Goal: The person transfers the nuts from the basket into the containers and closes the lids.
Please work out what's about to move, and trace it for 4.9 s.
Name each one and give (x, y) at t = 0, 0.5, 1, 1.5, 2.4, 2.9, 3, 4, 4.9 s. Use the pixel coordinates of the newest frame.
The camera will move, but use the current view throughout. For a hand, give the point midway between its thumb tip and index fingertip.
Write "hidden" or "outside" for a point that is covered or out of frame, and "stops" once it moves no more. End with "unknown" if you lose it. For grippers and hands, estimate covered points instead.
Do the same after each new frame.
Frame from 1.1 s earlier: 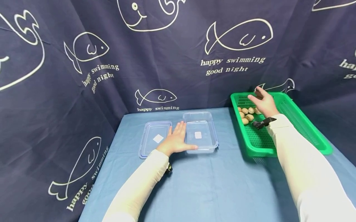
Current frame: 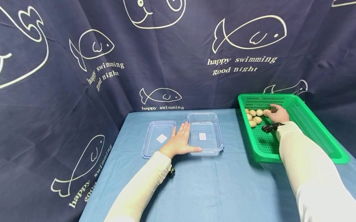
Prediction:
tan walnut: (267, 113) (268, 113) (265, 106) (255, 102) (226, 102) (206, 110) (203, 111) (187, 121) (201, 155)
right hand: (271, 108) (271, 110) (268, 103) (258, 99) (230, 98) (212, 105) (209, 107) (197, 116) (200, 114)

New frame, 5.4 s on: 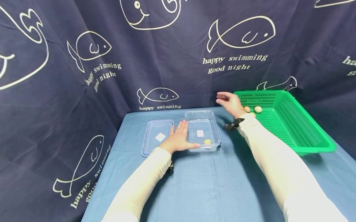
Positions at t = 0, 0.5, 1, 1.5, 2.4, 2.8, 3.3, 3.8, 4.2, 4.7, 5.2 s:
pale walnut: (258, 109) (258, 109) (258, 109) (256, 110) (258, 108) (254, 102) (249, 98) (240, 97) (230, 96) (218, 98) (206, 103)
right hand: (221, 97) (246, 93) (258, 98) (261, 103) (262, 105) (259, 100) (253, 96) (244, 94) (236, 93) (223, 95) (212, 99)

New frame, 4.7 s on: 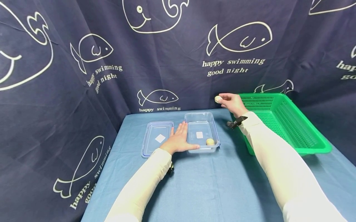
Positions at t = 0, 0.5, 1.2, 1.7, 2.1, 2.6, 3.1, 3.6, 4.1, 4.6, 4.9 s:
pale walnut: (218, 99) (206, 103) (195, 109) (200, 123) stops
tan walnut: (249, 118) (249, 118) (249, 118) (249, 118) (249, 118) (249, 118) (249, 118) (249, 118) (249, 117) (250, 113) (249, 109)
right hand: (222, 97) (211, 101) (200, 107) (199, 109) (211, 101) (237, 97) (254, 100) (255, 108) (253, 114) (254, 111) (253, 107)

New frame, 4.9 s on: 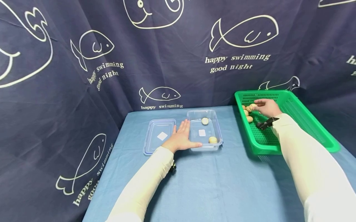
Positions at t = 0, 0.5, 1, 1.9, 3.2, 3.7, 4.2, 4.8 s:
tan walnut: (253, 107) (246, 100) (235, 98) (217, 104) (199, 143) stops
right hand: (257, 105) (251, 97) (239, 95) (221, 101) (240, 92) (253, 98) (254, 110) (254, 116)

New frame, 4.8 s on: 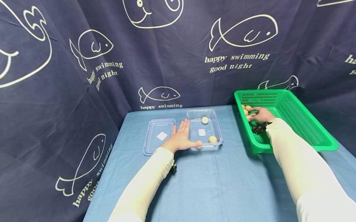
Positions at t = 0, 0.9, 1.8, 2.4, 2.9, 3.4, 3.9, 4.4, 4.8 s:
tan walnut: (249, 118) (247, 108) (236, 100) (222, 103) (214, 107) (198, 134) stops
right hand: (253, 115) (254, 105) (241, 97) (227, 99) (220, 102) (224, 100) (240, 93) (249, 95) (250, 102)

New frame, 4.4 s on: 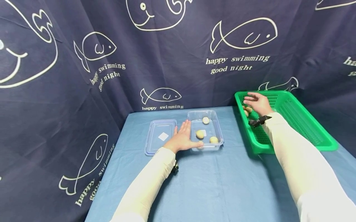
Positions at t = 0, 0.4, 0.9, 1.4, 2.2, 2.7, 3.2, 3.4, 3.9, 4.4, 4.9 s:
tan walnut: (246, 113) (246, 113) (246, 112) (246, 112) (246, 106) (244, 100) (231, 100) (226, 103) (218, 107) (204, 141) (204, 141)
right hand: (249, 96) (251, 103) (250, 108) (249, 111) (252, 103) (250, 96) (237, 96) (232, 99) (223, 105) (227, 101) (247, 94)

